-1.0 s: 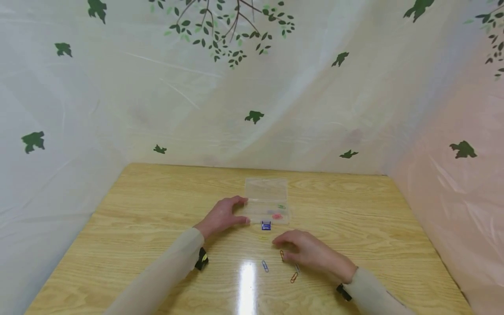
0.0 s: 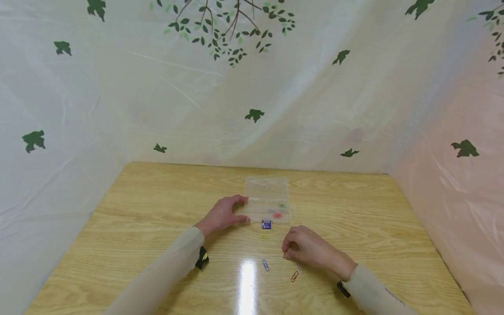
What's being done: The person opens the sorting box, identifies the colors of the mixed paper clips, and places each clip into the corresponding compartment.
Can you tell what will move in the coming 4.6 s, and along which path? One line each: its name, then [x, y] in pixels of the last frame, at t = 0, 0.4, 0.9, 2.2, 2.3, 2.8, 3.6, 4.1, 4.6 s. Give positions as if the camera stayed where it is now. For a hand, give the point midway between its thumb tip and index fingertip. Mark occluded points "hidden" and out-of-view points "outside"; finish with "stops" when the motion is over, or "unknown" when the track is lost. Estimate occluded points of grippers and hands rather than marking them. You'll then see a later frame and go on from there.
red paper clip: [284, 255] [285, 254] [286, 241] [281, 215] [280, 213] [272, 207] [262, 201] stops
right hand: [285, 254] [287, 253] [288, 240] [284, 216] [283, 215] [276, 209] [264, 203] stops

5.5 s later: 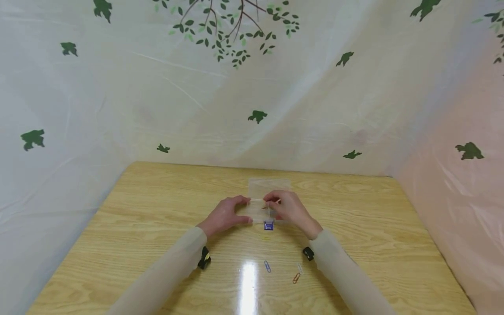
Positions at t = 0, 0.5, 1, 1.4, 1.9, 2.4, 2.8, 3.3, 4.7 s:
white paper clip: [300, 268] [300, 268] [300, 268] [300, 268] [300, 268] [300, 268] [300, 268] [302, 269] [300, 255]
right hand: [266, 202] [273, 204] [285, 221] [291, 235] [292, 256] [293, 270] [299, 268] [301, 269] [303, 253]

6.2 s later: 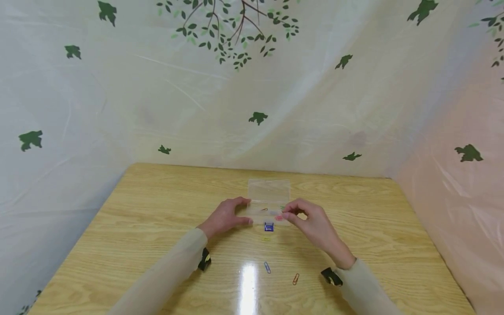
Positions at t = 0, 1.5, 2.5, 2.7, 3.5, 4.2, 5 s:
white paper clip: [280, 215] [254, 200] [254, 204] [253, 204] hidden hidden hidden
right hand: [284, 215] [257, 200] [256, 202] [255, 202] [260, 197] [267, 216] [281, 242]

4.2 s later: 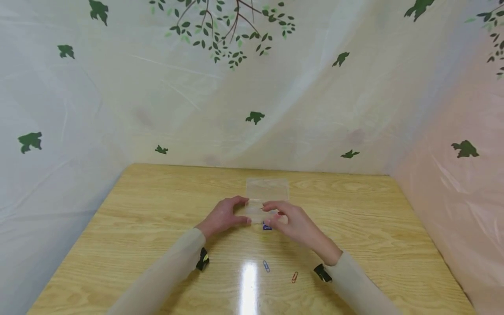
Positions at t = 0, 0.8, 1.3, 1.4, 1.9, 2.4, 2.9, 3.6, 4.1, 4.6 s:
red paper clip: [295, 277] [295, 277] [295, 277] [295, 277] [295, 277] [294, 278] [294, 277] [292, 273] [291, 260] [289, 251]
right hand: [264, 216] [279, 241] [284, 255] [284, 258] [290, 271] [291, 276] [292, 277] [293, 270] [294, 260] [292, 251]

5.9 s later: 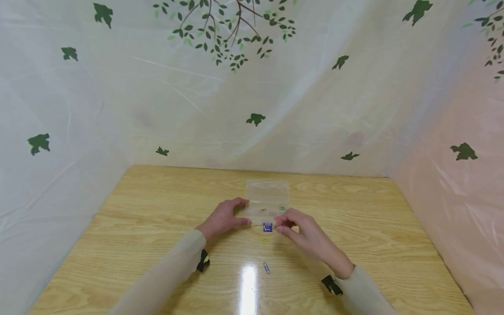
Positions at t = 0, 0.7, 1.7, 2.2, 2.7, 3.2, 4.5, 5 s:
red paper clip: [276, 228] [267, 211] [264, 199] [261, 201] [260, 203] [260, 208] stops
right hand: [277, 228] [269, 213] [266, 200] [263, 201] [261, 204] [260, 206] [265, 212] [266, 226]

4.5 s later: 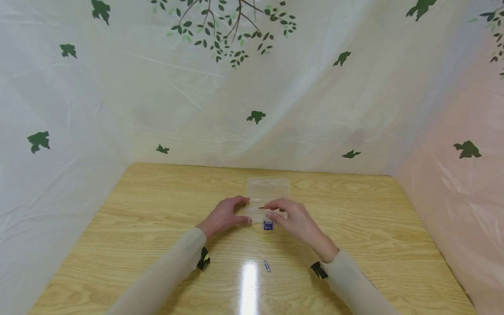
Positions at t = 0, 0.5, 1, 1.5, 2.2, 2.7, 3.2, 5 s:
blue paper clip: [267, 266] [267, 266] [267, 266] [267, 266] [267, 265] [266, 262] [267, 262] [278, 237]
right hand: [266, 211] [267, 225] [265, 243] [263, 256] [265, 264] [267, 262] [269, 262] [281, 236]

